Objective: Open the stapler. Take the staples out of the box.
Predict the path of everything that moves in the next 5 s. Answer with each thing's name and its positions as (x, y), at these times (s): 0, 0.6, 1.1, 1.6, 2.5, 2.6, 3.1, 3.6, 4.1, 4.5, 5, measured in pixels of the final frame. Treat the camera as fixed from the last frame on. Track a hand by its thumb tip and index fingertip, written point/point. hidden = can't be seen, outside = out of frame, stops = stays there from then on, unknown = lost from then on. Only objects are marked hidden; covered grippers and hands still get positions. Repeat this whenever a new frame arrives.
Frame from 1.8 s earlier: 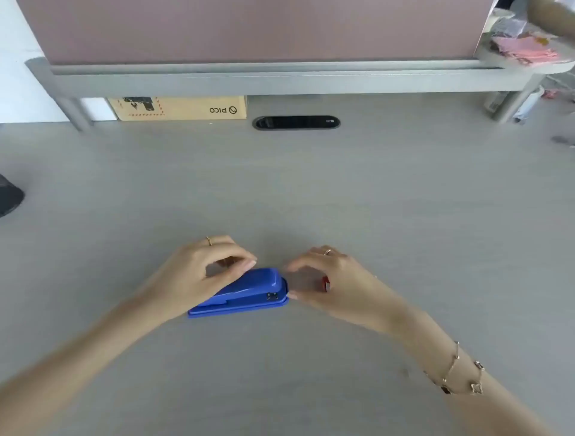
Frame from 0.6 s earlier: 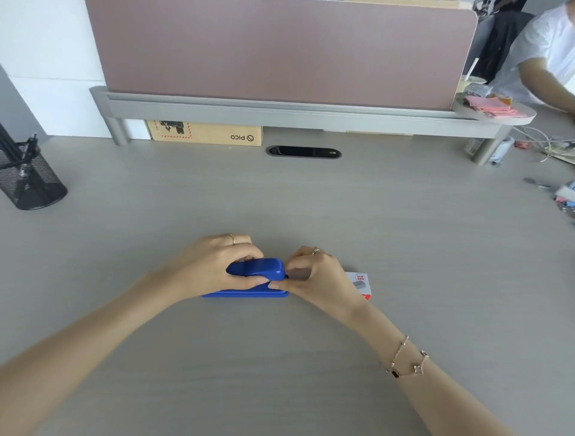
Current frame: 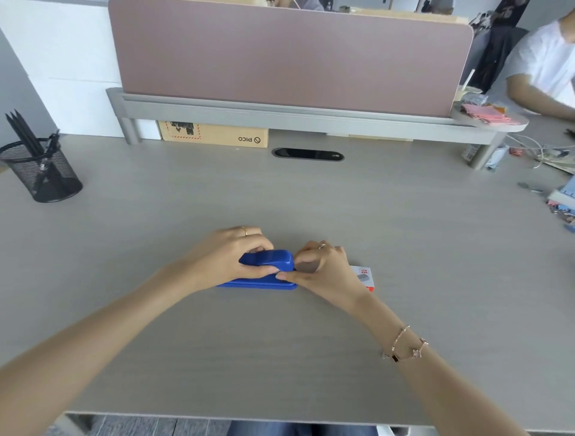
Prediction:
blue stapler: (261, 271) (262, 254) (242, 257) (223, 267) (224, 268) (251, 268) stops
left hand: (277, 268)/(269, 259) (267, 252)/(260, 238) (224, 240)/(223, 226) (178, 267)/(173, 254) (225, 274)/(231, 245) (239, 275)/(244, 244) (327, 278)/(324, 248) (344, 288)/(334, 269) (337, 288)/(330, 268) (331, 289)/(322, 270) (328, 290)/(322, 268)
right hand: (275, 274)/(281, 273) (281, 268)/(287, 265) (282, 270)/(289, 268) (284, 273)/(291, 272) (286, 273)/(288, 266) (296, 272)/(297, 262) (359, 284)/(359, 263) (365, 290)/(365, 267) (368, 286)/(364, 265) (371, 288)/(366, 267) (379, 290)/(375, 267)

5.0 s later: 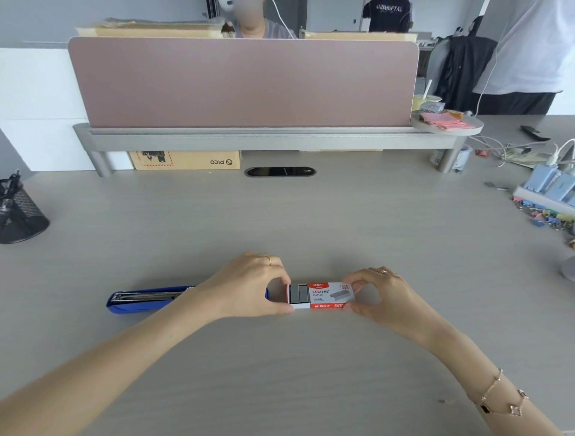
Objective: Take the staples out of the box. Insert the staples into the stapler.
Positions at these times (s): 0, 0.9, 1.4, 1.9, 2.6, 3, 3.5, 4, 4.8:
blue stapler: (172, 298) (172, 298) (172, 298) (172, 298) (172, 298) (172, 298) (172, 298) (172, 298) (157, 303)
strip of silver staples: (295, 294) (295, 292) (293, 290) (291, 280) (256, 279) (245, 281) (246, 283) (246, 285) (243, 287)
left hand: (295, 308)/(290, 286) (300, 300)/(293, 283) (295, 275)/(287, 281) (285, 264)/(282, 273) (249, 277)/(248, 275) (240, 284)/(239, 281) (243, 289)/(242, 285) (243, 289)/(242, 285) (196, 309)/(197, 287)
right hand: (347, 303)/(342, 280) (350, 303)/(344, 283) (346, 307)/(344, 282) (298, 297)/(303, 281) (260, 285)/(263, 277) (251, 281)/(252, 276) (250, 284)/(250, 279) (248, 286)/(249, 279) (253, 302)/(257, 288)

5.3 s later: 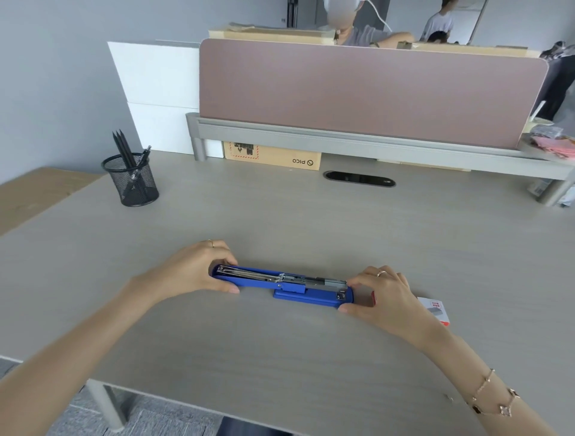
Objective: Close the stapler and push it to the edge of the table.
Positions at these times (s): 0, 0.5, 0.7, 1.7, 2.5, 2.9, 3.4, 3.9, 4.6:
blue stapler: (287, 285) (284, 285) (286, 284) (318, 289) stops
left hand: (242, 292)/(235, 275) (228, 277)/(226, 266) (235, 261)/(236, 249) (338, 284)/(341, 268) (311, 287)/(318, 276) (311, 289)/(318, 279) (311, 288)/(317, 277) (310, 287)/(317, 276) (299, 297)/(299, 284)
right hand: (338, 304)/(340, 289) (337, 305)/(343, 296) (337, 306)/(340, 296) (342, 303)/(343, 290) (340, 286)/(339, 268) (340, 287)/(340, 275) (342, 288)/(344, 277) (341, 285)/(344, 274) (333, 305)/(335, 281)

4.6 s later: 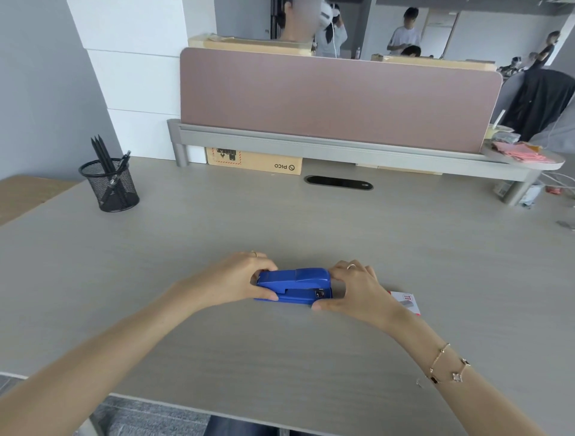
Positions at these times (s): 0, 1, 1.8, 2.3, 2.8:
blue stapler: (295, 286) (314, 219) (322, 186) stops
left hand: (278, 295)/(278, 283) (298, 226)/(301, 216) (311, 191)/(312, 186) stops
right hand: (311, 301)/(314, 279) (330, 229)/(332, 219) (332, 194)/(336, 191) stops

